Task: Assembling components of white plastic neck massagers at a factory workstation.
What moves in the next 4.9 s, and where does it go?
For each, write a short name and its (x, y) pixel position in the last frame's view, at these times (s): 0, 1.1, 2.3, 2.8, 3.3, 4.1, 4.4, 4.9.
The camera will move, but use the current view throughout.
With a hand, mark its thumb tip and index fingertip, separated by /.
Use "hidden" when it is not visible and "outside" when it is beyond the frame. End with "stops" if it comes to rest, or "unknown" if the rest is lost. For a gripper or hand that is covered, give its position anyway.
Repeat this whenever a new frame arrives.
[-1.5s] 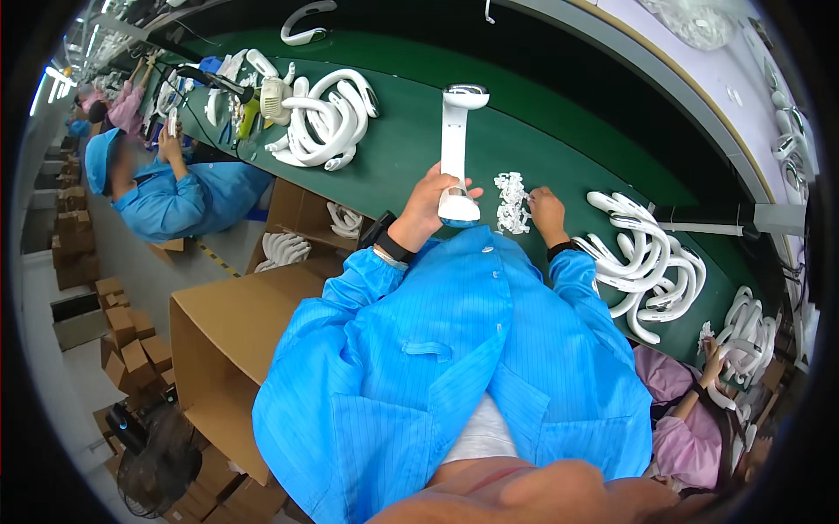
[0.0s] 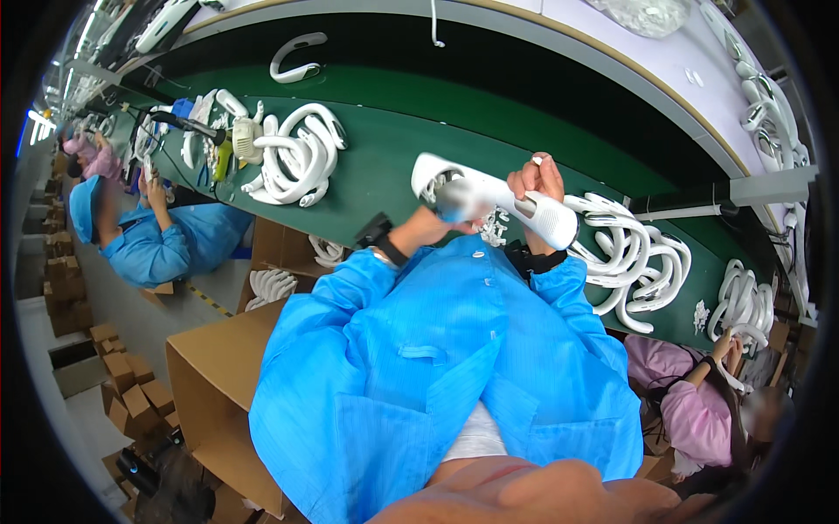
white neck massager: (482, 187) (474, 158) (493, 148) (502, 147) (528, 155) (576, 193) (699, 278) (688, 289)
small white plastic cap: (536, 160) (523, 199) hidden hidden hidden hidden hidden hidden
left hand: (465, 200)/(474, 191) (468, 197)/(483, 190) (480, 200)/(486, 180) (482, 195)/(492, 180) (487, 194)/(493, 173) (581, 204)/(587, 196) (601, 210)/(600, 201) (453, 155)/(451, 161)
right hand: (550, 162)/(533, 164) (534, 195)/(528, 196) (486, 198)/(485, 194) (504, 209)/(508, 187) (507, 197)/(511, 172) (575, 263)/(557, 248) (678, 298)/(671, 298) (663, 317)/(673, 307)

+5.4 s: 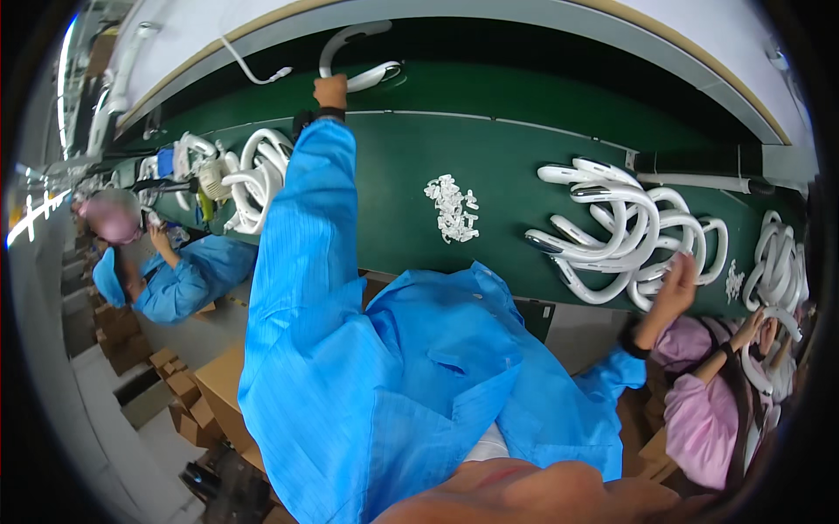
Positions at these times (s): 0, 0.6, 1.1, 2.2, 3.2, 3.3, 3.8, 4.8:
white neck massager: (328, 59) (358, 75) (362, 120) (357, 169) (341, 155) (349, 170) (354, 169) (385, 156)
small white plastic cap: hidden hidden (488, 192) (444, 180) hidden hidden hidden hidden
left hand: (340, 78)/(329, 85) (389, 92)/(387, 82) (411, 133)/(424, 137) (427, 199)/(428, 158) (422, 197)/(426, 161) (422, 190)/(425, 158) (423, 196)/(421, 157) (419, 175)/(434, 156)
right hand: (678, 265)/(682, 257) (490, 210)/(488, 207) (496, 195)/(492, 190) (455, 186)/(452, 180) (446, 194)/(441, 174) (434, 203)/(429, 184) (429, 192)/(429, 185) (459, 186)/(443, 169)

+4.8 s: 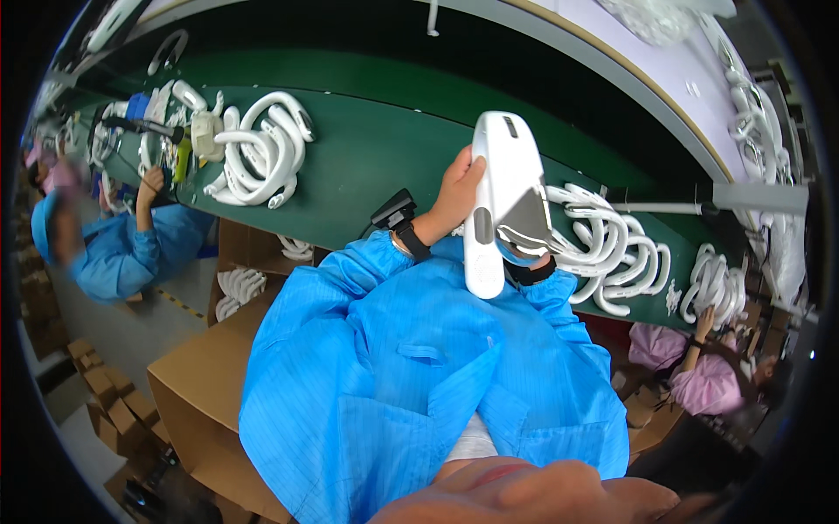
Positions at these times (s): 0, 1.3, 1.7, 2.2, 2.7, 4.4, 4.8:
white neck massager: (501, 138) (669, 258) stops
white neck massager: hidden (253, 151) (253, 151) (258, 144) (267, 140) (424, 150) (438, 141)
left hand: (485, 165)/(495, 153) (371, 190)/(370, 188) (282, 174)/(272, 167) (273, 166)/(257, 170) (271, 153)/(246, 137) (425, 178)/(427, 160) (428, 182)/(434, 160)
right hand: (522, 179)/(504, 164) (653, 292)/(654, 290) (666, 265)/(669, 268) (465, 205)/(473, 191) (474, 201)/(478, 194) (439, 191)/(436, 183) (444, 194)/(441, 189)

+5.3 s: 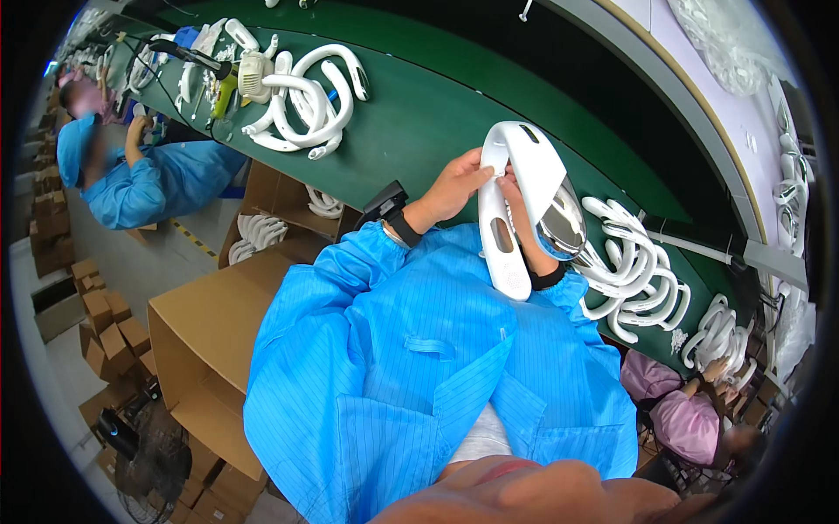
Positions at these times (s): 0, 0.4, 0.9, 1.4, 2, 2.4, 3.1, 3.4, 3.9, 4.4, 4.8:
white neck massager: (509, 136) (517, 149) (517, 160) (503, 141) (650, 246) (708, 322) (680, 299) stops
right hand: (505, 189)/(506, 181) (512, 183)/(515, 171) (510, 183)/(514, 169) (535, 200)/(510, 199) (616, 299)/(610, 287) (678, 335)/(672, 335) (670, 325)/(668, 336) (654, 290)/(659, 284) (509, 207)/(519, 193) (507, 201)/(511, 191) (517, 193)/(517, 190)

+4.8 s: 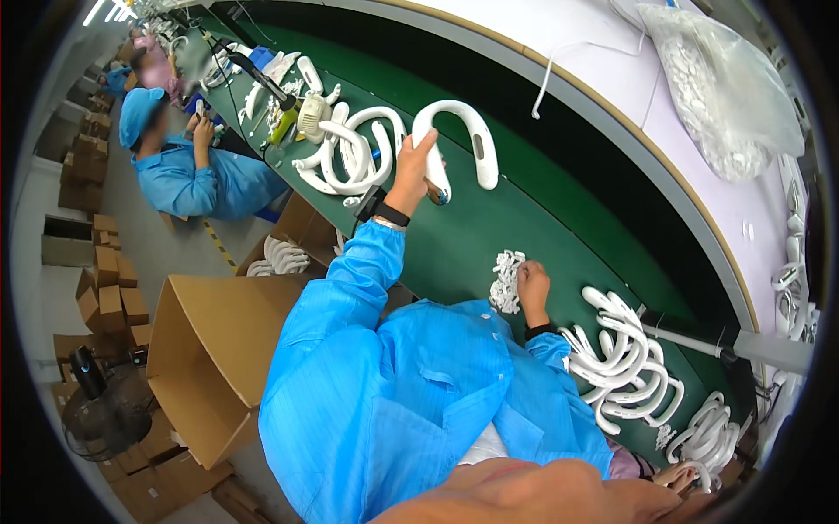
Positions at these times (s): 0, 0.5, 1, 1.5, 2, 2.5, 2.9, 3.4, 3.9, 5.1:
white neck massager: (448, 107) (479, 162) (507, 202) (489, 210) (520, 205) (515, 214) (526, 210) (519, 224) (609, 318) (679, 394)
left hand: (432, 136)/(430, 138) (426, 201)/(451, 211) (469, 247)/(489, 250) (492, 248)/(501, 249) (495, 249)/(500, 231) (499, 246)/(506, 232) (503, 240)/(509, 233) (514, 233)/(526, 237) (614, 328)/(616, 316) (440, 231)/(435, 223)
right hand: (523, 273)/(524, 271) (505, 256)/(498, 250) (502, 252)/(500, 243) (502, 244)/(497, 243) (502, 245)/(499, 240) (505, 249)/(514, 237) (519, 249)/(525, 233) (537, 257)/(533, 248) (579, 361)/(578, 346) (656, 392)/(659, 389)

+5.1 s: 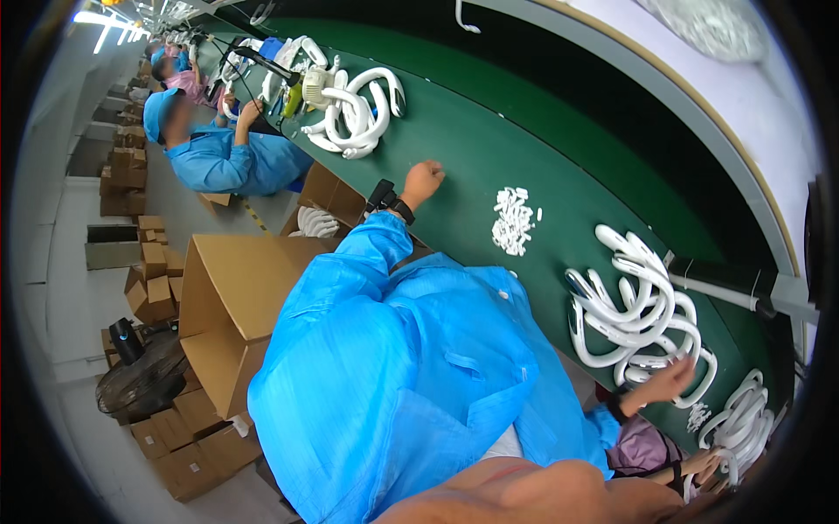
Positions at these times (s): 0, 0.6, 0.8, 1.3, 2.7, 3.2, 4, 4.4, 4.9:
white neck massager: (357, 107) (357, 107) (366, 106) (384, 114) (476, 131) (453, 158) (488, 171) (503, 152) (505, 160)
small white plastic cap: hidden hidden hidden hidden (503, 175) (494, 167) (521, 188) (536, 200) hidden
left hand: (444, 177)/(440, 170) (396, 115)/(394, 112) (363, 146)/(367, 142) (352, 143)/(354, 129) (451, 150)/(465, 152) (465, 171)/(467, 165) (456, 191)/(479, 182) (487, 189)/(503, 175) (495, 196)/(507, 176)
right hand: (683, 360)/(687, 357) (533, 199)/(540, 186) (494, 153)/(500, 142) (543, 217)/(553, 210) (511, 182)/(508, 178) (505, 175)/(499, 171) (567, 190)/(559, 182) (534, 205)/(536, 197) (509, 189)/(503, 185)

